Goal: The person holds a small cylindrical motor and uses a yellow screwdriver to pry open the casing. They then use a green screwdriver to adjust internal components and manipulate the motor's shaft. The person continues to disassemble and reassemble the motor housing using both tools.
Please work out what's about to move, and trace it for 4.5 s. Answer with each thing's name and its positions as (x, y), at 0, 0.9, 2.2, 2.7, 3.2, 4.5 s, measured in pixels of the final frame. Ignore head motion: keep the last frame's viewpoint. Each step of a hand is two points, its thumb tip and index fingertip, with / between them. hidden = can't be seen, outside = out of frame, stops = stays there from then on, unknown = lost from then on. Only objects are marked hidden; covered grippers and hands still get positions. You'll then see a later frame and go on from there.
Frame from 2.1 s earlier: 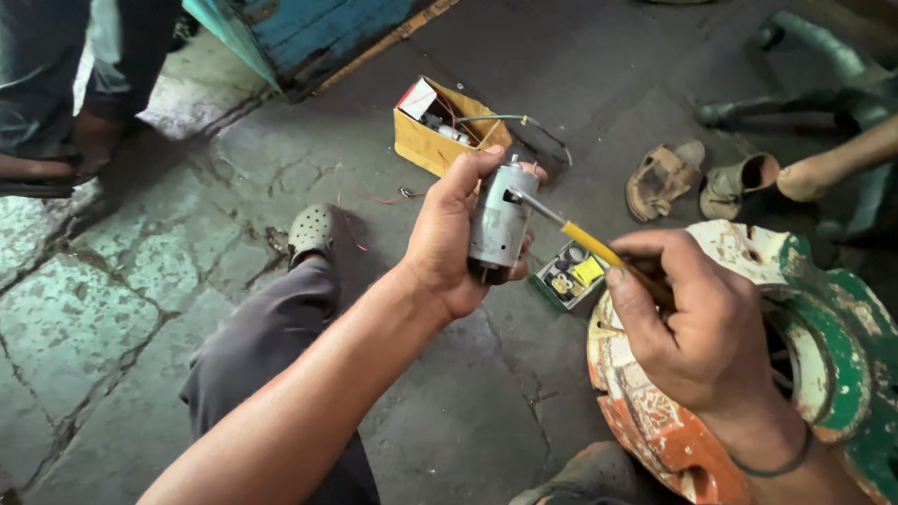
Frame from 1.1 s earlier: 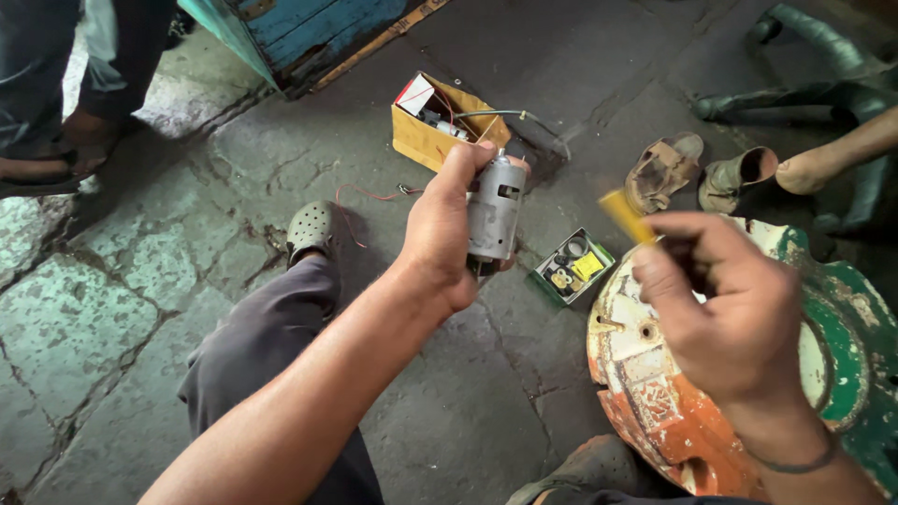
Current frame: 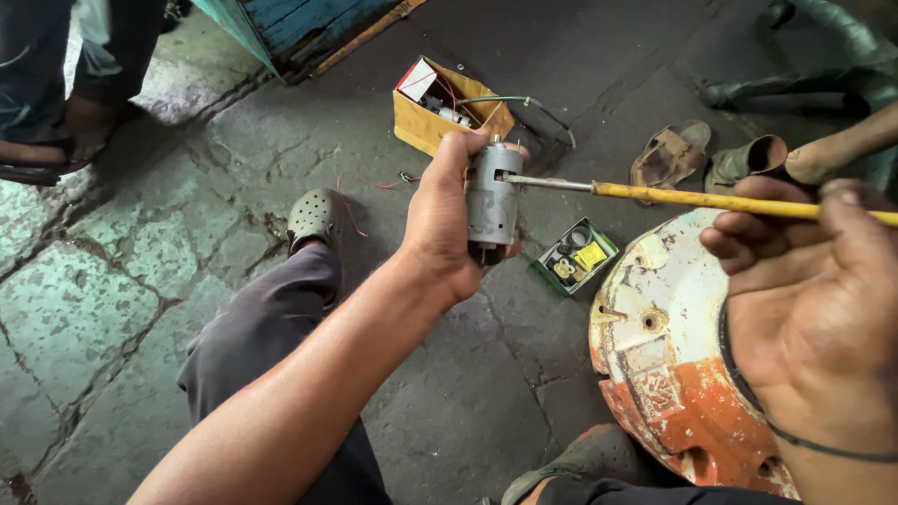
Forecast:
silver cylindrical motor: (494, 195) (520, 212) (517, 208) (513, 205) (503, 201) (504, 198)
long yellow screwdriver: (744, 205) (733, 211) (749, 207) (753, 224) (668, 323) (573, 349)
left hand: (479, 133)/(517, 153) (507, 150)/(543, 172) (505, 145)/(548, 169) (500, 144)/(533, 167) (484, 144)/(516, 167) (484, 140)/(509, 170)
right hand: (853, 196)/(800, 188) (688, 199)/(677, 200) (701, 191)/(686, 197) (718, 214)/(728, 199) (599, 280)/(620, 265) (535, 309)/(548, 299)

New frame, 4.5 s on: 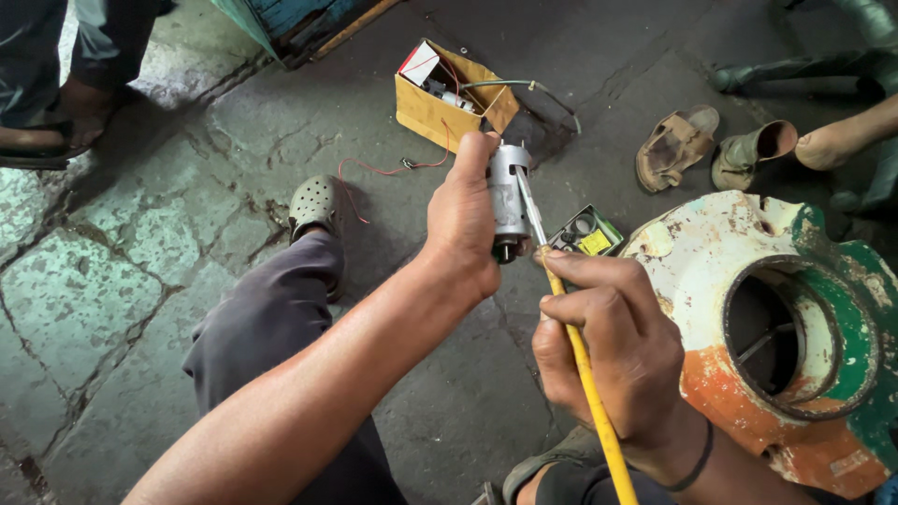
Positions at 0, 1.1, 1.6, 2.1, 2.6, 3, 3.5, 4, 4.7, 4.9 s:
silver cylindrical motor: (509, 194) (517, 198) (525, 203) (520, 202) (520, 179) (507, 186) (505, 181) (511, 183) stops
long yellow screwdriver: (578, 351) (708, 307) (753, 260) (770, 245) (660, 244) (733, 232) (740, 220) (728, 252) (718, 289) (723, 280)
green-handled screwdriver: (504, 251) (506, 254) (509, 260) (506, 259) (500, 220) stops
left hand: (489, 135)/(514, 165) (505, 139)/(520, 173) (518, 140)/(527, 173) (512, 142)/(534, 161) (489, 128)/(513, 153) (475, 137)/(501, 169) (463, 142)/(497, 174) (468, 141)/(498, 172) (475, 138)/(501, 173) (477, 138)/(501, 172)
right hand: (540, 309)/(553, 299) (645, 268)/(656, 259) (717, 233)/(717, 227) (720, 219)/(739, 191) (639, 229)/(621, 249) (802, 214)/(740, 227) (846, 228)/(781, 225) (670, 233)/(699, 219) (645, 256)/(685, 241) (652, 256)/(704, 237)

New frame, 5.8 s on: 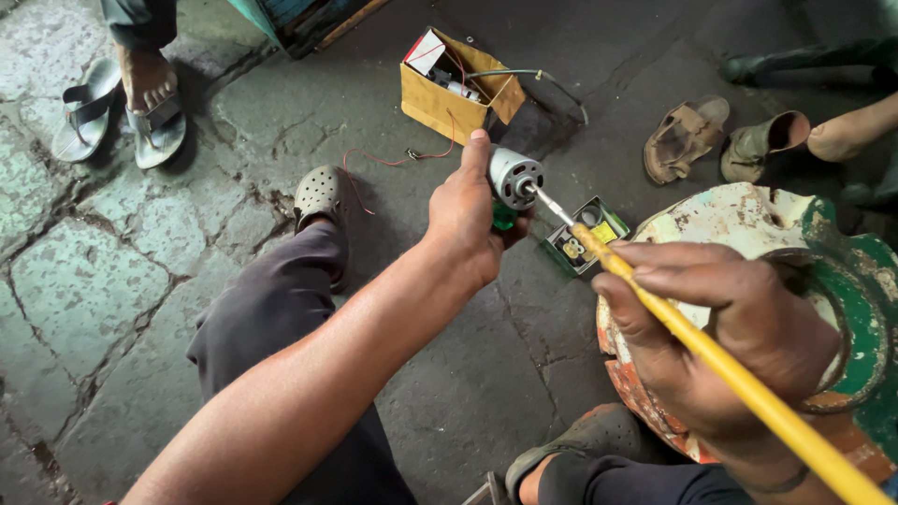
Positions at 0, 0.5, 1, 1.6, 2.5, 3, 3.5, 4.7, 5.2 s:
silver cylindrical motor: (515, 177) (512, 176) (513, 178) (519, 185) (519, 180) (524, 178) (538, 190) (566, 183) (579, 187)
long yellow screwdriver: (676, 324) (667, 331) (680, 323) (665, 326) (662, 332) (736, 260) (604, 208) (667, 210) (676, 206)
green-handled screwdriver: (504, 216) (502, 217) (503, 220) (507, 222) (506, 217) (510, 218) (523, 226) (532, 208) (533, 210)
left hand: (476, 130)/(506, 163) (474, 133)/(502, 164) (482, 133)/(507, 165) (487, 135)/(506, 167) (485, 135)/(508, 165) (488, 133)/(509, 162) (499, 145)/(524, 171) (523, 138)/(531, 164) (538, 141)/(536, 160)
right hand: (599, 286)/(655, 268) (589, 289)/(633, 275) (613, 287)/(636, 276) (592, 290)/(637, 266) (605, 283)/(625, 280) (711, 254)/(758, 238) (572, 220)/(588, 220) (604, 207)/(603, 228) (633, 194)/(613, 234)

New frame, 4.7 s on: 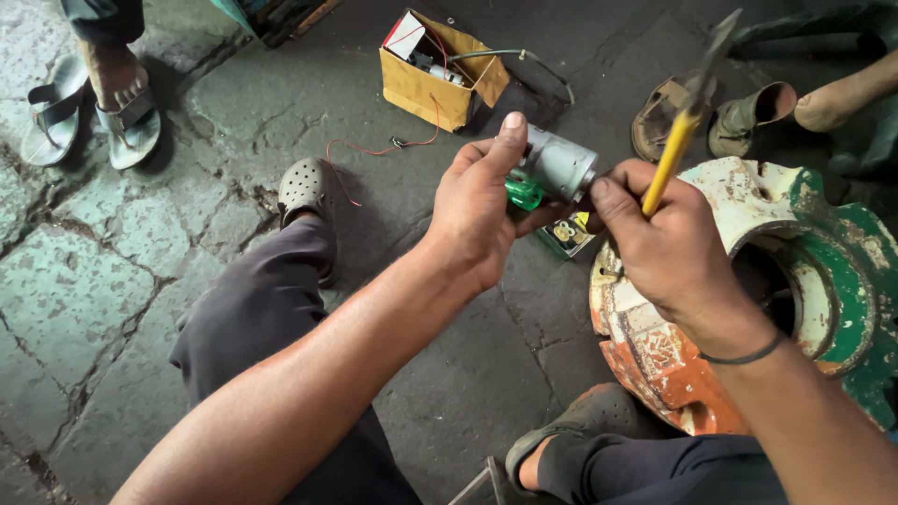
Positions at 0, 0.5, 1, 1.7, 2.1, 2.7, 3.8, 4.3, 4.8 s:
silver cylindrical motor: (556, 163) (569, 166) (571, 163) stops
left hand: (510, 118)/(519, 145) (525, 120)/(524, 140) stops
right hand: (595, 186)/(595, 207) (624, 171)/(605, 213) (611, 183)/(614, 188) (620, 178)/(621, 181) (633, 168)/(617, 191) (620, 184)/(619, 181) (628, 185)/(633, 171) (625, 177)/(621, 180) (639, 166)/(620, 196)

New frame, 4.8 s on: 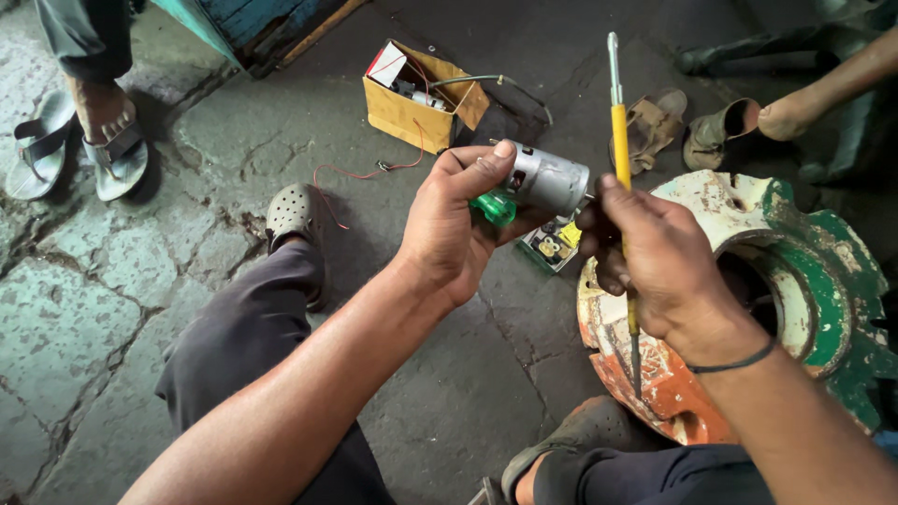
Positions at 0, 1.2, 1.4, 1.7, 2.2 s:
long yellow screwdriver: (626, 210) (626, 204) (615, 220) (617, 224) (643, 200)
right hand: (610, 184)/(593, 212) (591, 206)/(590, 206) (602, 189)/(586, 224) (604, 189)/(596, 219) (605, 196)/(606, 195)

